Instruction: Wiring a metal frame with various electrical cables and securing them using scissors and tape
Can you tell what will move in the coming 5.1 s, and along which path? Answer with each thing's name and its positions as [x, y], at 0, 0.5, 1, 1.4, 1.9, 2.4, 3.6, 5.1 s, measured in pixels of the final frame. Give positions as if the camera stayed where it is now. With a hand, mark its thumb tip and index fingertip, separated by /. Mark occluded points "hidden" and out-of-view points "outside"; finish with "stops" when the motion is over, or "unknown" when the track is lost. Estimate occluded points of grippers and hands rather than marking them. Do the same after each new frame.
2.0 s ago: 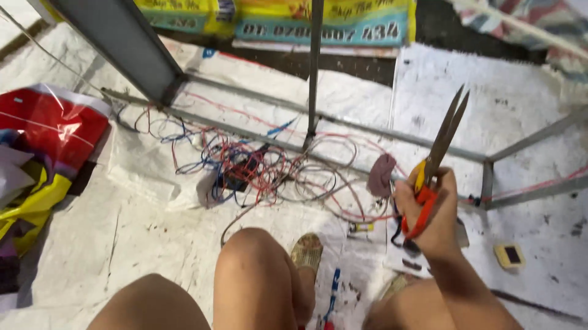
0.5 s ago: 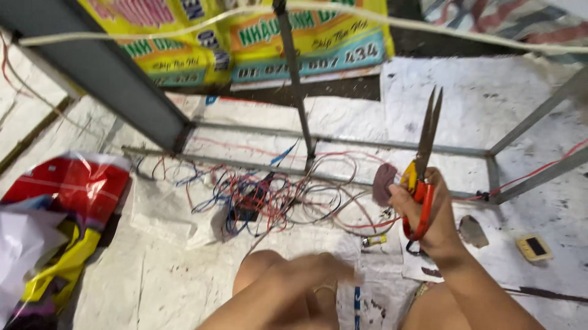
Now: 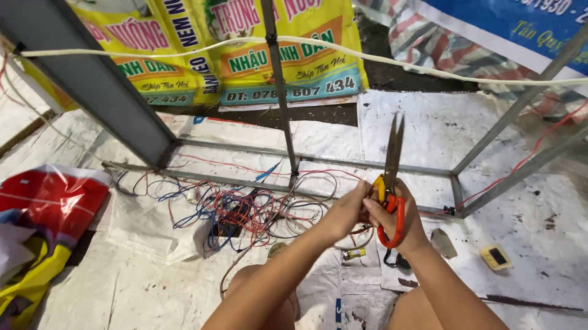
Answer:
scissors with red and yellow handles: [390, 183] [445, 171] [419, 201] [384, 229] [383, 229] [382, 218] [386, 214] [374, 193]
short red wire piece: [365, 213] [383, 202] [339, 174] [321, 179] [328, 181] [329, 178] [338, 177] [341, 158]
left hand: [380, 178]/[386, 203] [379, 201]/[381, 189] [326, 180]/[333, 189] [314, 187]/[321, 187] [326, 189]/[324, 191] [328, 183]/[327, 187] [334, 184]/[337, 183] [333, 171]/[338, 160]
right hand: [366, 199]/[374, 189] [412, 180]/[416, 181] [421, 227]/[406, 217] [385, 248]/[385, 220] [378, 265]/[389, 220] [376, 251]/[391, 216] [379, 245]/[394, 210] [371, 210]/[369, 198]

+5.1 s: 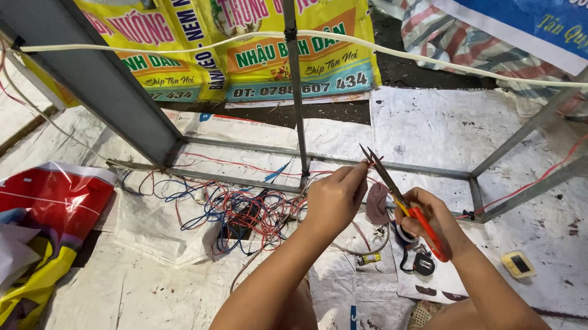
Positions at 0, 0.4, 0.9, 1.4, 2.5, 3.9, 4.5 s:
scissors with red and yellow handles: [401, 201] [395, 196] [404, 202] [407, 211] [402, 219] [393, 216] [392, 222]
short red wire piece: [370, 164] [365, 164] [371, 168] [377, 175] [370, 198] [361, 192] [358, 200]
left hand: [361, 178]/[367, 167] [352, 176]/[360, 164] [364, 181]/[366, 166] [358, 184]/[368, 176] [365, 202]/[368, 214] [363, 198]/[353, 204] [354, 208]/[351, 211]
right hand: [399, 220]/[395, 206] [395, 216]/[394, 208] [400, 229]/[406, 209] [401, 247]/[420, 221] [395, 249]/[411, 217] [390, 245]/[405, 219] [395, 243]/[405, 226]

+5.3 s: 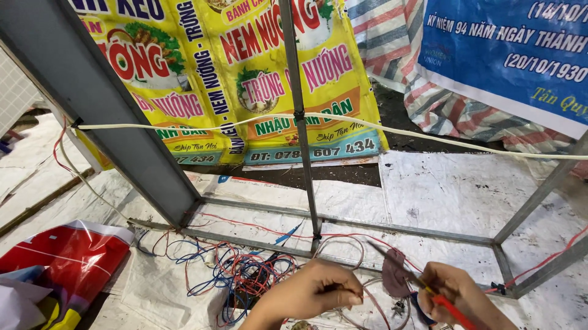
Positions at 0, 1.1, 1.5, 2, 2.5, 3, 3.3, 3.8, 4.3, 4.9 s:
scissors with red and yellow handles: [421, 285] [425, 274] [435, 268] [442, 283] [447, 263] [419, 260] [421, 257] [424, 255] [406, 268] [407, 284]
short red wire piece: hidden [333, 255] [351, 262] [397, 291] [393, 284] [386, 273] [385, 275] [388, 274] [360, 244] [361, 253]
left hand: [359, 300]/[359, 298] [346, 257]/[354, 250] [351, 260]/[370, 242] [392, 294]/[407, 268] [383, 287]/[398, 268] [377, 278]/[392, 265] [383, 290]/[394, 271] [378, 279]/[382, 276] [350, 252]/[355, 250] [350, 256]/[355, 254]
right hand: [424, 273]/[422, 288] [422, 309]/[426, 271] [411, 283]/[428, 264] [407, 288]/[424, 278] [415, 272]/[432, 255] [397, 276]/[411, 258] [397, 275]/[409, 255] [401, 272]/[412, 251] [401, 297]/[409, 267] [404, 325]/[414, 282]

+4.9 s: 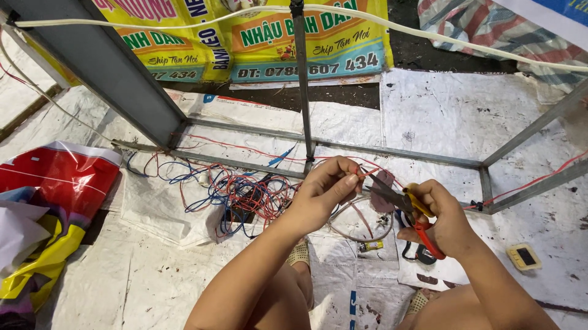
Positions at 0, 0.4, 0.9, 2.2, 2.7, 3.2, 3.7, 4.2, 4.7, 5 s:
scissors with red and yellow handles: [404, 203] [405, 204] [407, 210] [405, 205] [404, 205] [399, 202] [401, 209] [401, 217] [397, 218] [397, 222]
short red wire piece: [365, 173] [365, 175] [368, 177] [378, 179] [375, 176] [374, 173] [375, 178] [374, 185] [371, 182] [371, 187]
left hand: [353, 177]/[358, 175] [355, 177]/[360, 175] [357, 179]/[362, 177] [374, 184]/[379, 181] [371, 181]/[370, 175] [369, 178]/[366, 182] [360, 182]/[364, 175] [357, 190]/[364, 182] stops
right hand: [396, 238]/[411, 200] [399, 239]/[409, 207] [397, 246]/[402, 215] [418, 240]/[405, 214] [413, 240]/[401, 214] [415, 238]/[396, 215] [407, 238]/[403, 224] [407, 245]/[403, 230] [403, 222]/[421, 231] [386, 252]/[398, 235]

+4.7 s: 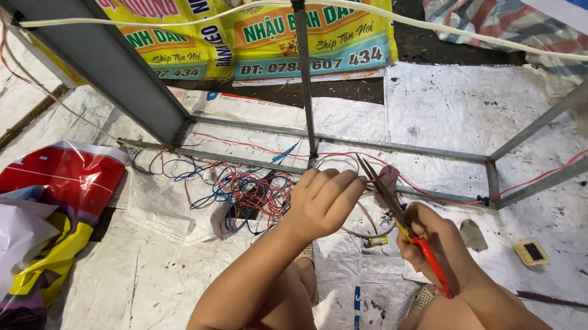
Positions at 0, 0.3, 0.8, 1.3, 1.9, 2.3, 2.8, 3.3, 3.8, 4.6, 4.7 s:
short red wire piece: [370, 182] [371, 187] [374, 180] [371, 182] [370, 192] [380, 221] [383, 222] [365, 191] [366, 184] [357, 206] [357, 215]
left hand: [354, 187]/[360, 180] [357, 190]/[361, 184] [366, 182]/[362, 188] [365, 181]/[364, 187] [364, 191]/[367, 196] [371, 218]/[373, 227] [372, 221]/[377, 222] [356, 196]/[358, 186] [354, 199]/[358, 183] [341, 212]/[351, 208] [342, 216]/[348, 222]
right hand: [405, 221]/[424, 231] [388, 252]/[400, 234] [413, 206]/[403, 225] [410, 207]/[400, 220] [382, 239]/[409, 204] [410, 216]/[415, 203] [411, 224]/[409, 209] [388, 247]/[394, 219] [401, 209]/[400, 231] [381, 256]/[405, 207] [382, 259]/[410, 220]

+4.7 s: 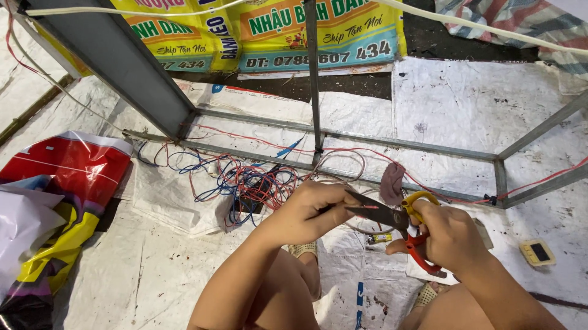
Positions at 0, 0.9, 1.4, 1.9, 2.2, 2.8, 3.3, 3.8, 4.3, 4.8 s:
scissors with red and yellow handles: [398, 219] [405, 228] [397, 210] [394, 206] [393, 208] [396, 201] [397, 201] [408, 210] [400, 206] [396, 201]
short red wire piece: [365, 206] [376, 224] [364, 190] [370, 175] [373, 175] [371, 176] [370, 180] [379, 205] [375, 180] [369, 170]
left hand: [350, 207]/[356, 213] [366, 225]/[370, 238] [364, 193]/[359, 173] [353, 183]/[360, 174] [362, 182]/[363, 181] [368, 176]/[362, 183] [363, 184]/[362, 188] [371, 208]/[371, 210] [370, 188]/[364, 184] [361, 177]/[358, 172]
right hand: [387, 253]/[417, 214] [389, 257]/[421, 209] [383, 239]/[397, 211] [382, 233]/[398, 212] [379, 236]/[399, 209] [383, 233]/[406, 192] [387, 234]/[412, 188] [395, 237]/[426, 192] [389, 234]/[400, 211] [391, 223]/[400, 205]

